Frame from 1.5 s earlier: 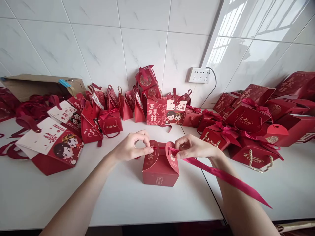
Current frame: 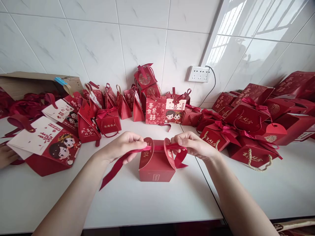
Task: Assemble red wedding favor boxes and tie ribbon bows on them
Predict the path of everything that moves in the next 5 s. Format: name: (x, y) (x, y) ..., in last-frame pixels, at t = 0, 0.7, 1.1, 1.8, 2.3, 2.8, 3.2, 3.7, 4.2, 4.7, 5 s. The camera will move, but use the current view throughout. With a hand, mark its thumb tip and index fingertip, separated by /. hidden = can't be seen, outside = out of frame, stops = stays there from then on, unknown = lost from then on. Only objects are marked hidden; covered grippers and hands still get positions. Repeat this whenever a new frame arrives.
small red favor box with rounded flaps: (157, 162) (157, 163) (155, 165) (153, 169) (144, 163) (149, 155) (152, 154) (151, 157) (153, 162) stops
crimson satin ribbon: (157, 148) (159, 145) (155, 145) (150, 142) (145, 140) (149, 134) (154, 131) (161, 110) (161, 112) (155, 103) (156, 111)
left hand: (149, 144)/(137, 153) (130, 134)/(121, 141) (99, 106)/(96, 128) (142, 88)/(150, 82) (142, 89)/(147, 90) (158, 91)/(159, 91) (157, 87)/(161, 87) (175, 90)/(171, 95) (175, 90)/(172, 104) (159, 79)/(159, 92) (163, 86)/(162, 99)
right hand: (175, 142)/(183, 150) (207, 128)/(206, 135) (189, 141)/(188, 139) (163, 132)/(156, 131) (156, 133)/(161, 134) (176, 97)/(175, 110) (169, 92)/(172, 104) (169, 82)/(176, 107) (172, 92)/(177, 94) (167, 110)/(160, 108) (158, 120)/(160, 105)

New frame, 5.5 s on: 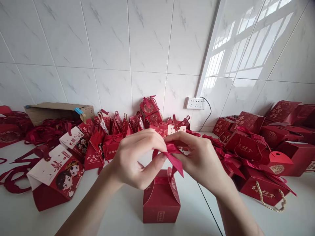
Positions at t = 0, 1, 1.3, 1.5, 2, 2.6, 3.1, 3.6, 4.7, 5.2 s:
small red favor box with rounded flaps: (161, 199) (162, 199) (161, 195) (162, 197) (161, 198) (159, 198) (161, 199) (162, 203) (162, 206) (162, 207)
crimson satin ribbon: (167, 155) (160, 175) (162, 178) (163, 179) (163, 181) (160, 181) (162, 186) (163, 189) (159, 178) (159, 181)
left hand: (162, 153)/(172, 161) (115, 165)/(111, 168) (114, 179)/(110, 177) (134, 182)/(132, 177) (146, 182)/(135, 194) (144, 185)/(131, 195) (139, 188)/(125, 198) (146, 190)/(140, 200) (153, 172)/(161, 178) (167, 166)/(163, 166)
right hand: (172, 151)/(162, 142) (215, 163)/(221, 157) (216, 182)/(216, 177) (190, 176)/(189, 179) (172, 185)/(177, 192) (177, 185)/(185, 191) (187, 191)/(197, 198) (180, 196)/(184, 200) (161, 179)/(161, 172) (160, 183)/(166, 177)

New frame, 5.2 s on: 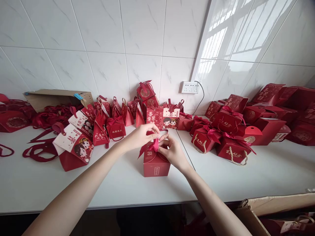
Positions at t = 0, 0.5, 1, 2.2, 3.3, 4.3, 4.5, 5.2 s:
small red favor box with rounded flaps: (157, 162) (157, 162) (157, 162) (156, 162) (156, 162) (160, 185) (161, 187) (165, 194)
crimson satin ribbon: (154, 146) (156, 146) (156, 146) (157, 149) (157, 152) (160, 178) (162, 180) (167, 184)
left hand: (160, 135)/(157, 136) (155, 149)/(154, 151) (158, 148)/(159, 152) (151, 142)/(149, 150) (150, 154)/(146, 159) (144, 174)/(139, 182) (146, 175)/(140, 184) (150, 181)/(162, 182)
right hand: (155, 146)/(160, 143) (157, 144)/(162, 145) (158, 146)/(162, 148) (165, 148)/(163, 150) (167, 150)/(176, 164) (176, 178)/(186, 183) (172, 159)/(173, 161) (154, 164)/(156, 163)

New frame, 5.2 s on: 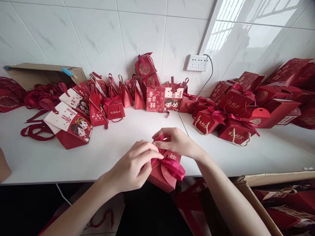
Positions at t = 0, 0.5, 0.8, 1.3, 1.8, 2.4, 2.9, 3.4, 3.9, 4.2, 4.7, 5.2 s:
small red favor box with rounded flaps: (164, 170) (166, 170) (167, 169) (167, 169) (168, 169) (170, 168) (171, 167) (171, 168) (171, 167) stops
crimson satin ribbon: (166, 162) (168, 161) (169, 160) (170, 163) (170, 159) (169, 155) (170, 155) (169, 158) (169, 158) (169, 156) (168, 159) (169, 160)
left hand: (149, 159)/(162, 160) (159, 157)/(165, 158) (162, 158)/(168, 158) (162, 158)/(167, 159) (163, 158)/(167, 160) (165, 158)/(172, 152) (166, 158)/(172, 151) (166, 159)/(171, 150) (167, 159)/(172, 150) (156, 158)/(152, 147) (153, 159)/(145, 172) (153, 158)/(144, 170)
right hand: (153, 144)/(155, 143) (154, 140)/(159, 142) (153, 139)/(161, 142) (185, 146)/(188, 164) (181, 149)/(184, 155) (188, 138)/(190, 149) (177, 162)/(181, 166) (180, 168)/(179, 170) (181, 169)/(185, 173) (190, 161)/(195, 178) (182, 159)/(191, 176) (187, 156)/(193, 171)

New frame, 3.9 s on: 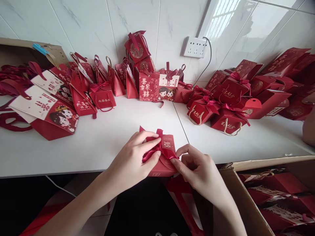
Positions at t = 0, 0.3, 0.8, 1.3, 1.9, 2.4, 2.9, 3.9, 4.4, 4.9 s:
left hand: (157, 149)/(164, 140) (145, 148)/(141, 137) (143, 149)/(134, 163) (142, 148)/(133, 161) (146, 152)/(138, 163) (142, 152)/(145, 151) (156, 147)/(161, 150) stops
right hand: (172, 159)/(176, 162) (181, 150)/(186, 167) (172, 149)/(182, 165) (178, 145)/(184, 160) (157, 134)/(155, 136) (148, 136)/(146, 140) (156, 127)/(158, 133) (181, 150)/(177, 154) (180, 146)/(182, 158) (177, 140)/(181, 154)

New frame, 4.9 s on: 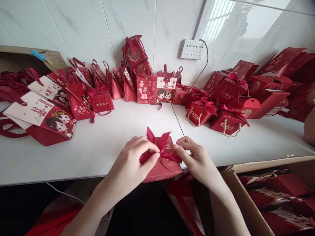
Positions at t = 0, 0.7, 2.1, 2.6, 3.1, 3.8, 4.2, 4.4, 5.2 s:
small red favor box with rounded flaps: (161, 161) (158, 160) (160, 155) (160, 156) (165, 154) (166, 157) (164, 156) (165, 154) (162, 153)
left hand: (156, 152)/(158, 156) (138, 150)/(131, 161) (103, 147)/(113, 148) (142, 151)/(142, 136) (158, 144)/(161, 145) (162, 145)/(160, 148) (164, 146)/(160, 150) (163, 146)/(161, 150) (147, 142)/(145, 138)
right hand: (174, 143)/(179, 158) (177, 151)/(186, 167) (203, 146)/(203, 142) (165, 179)/(177, 146) (167, 182)/(156, 183) (166, 191)/(155, 189) (186, 140)/(191, 155) (187, 142)/(192, 159) (175, 123)/(177, 135)

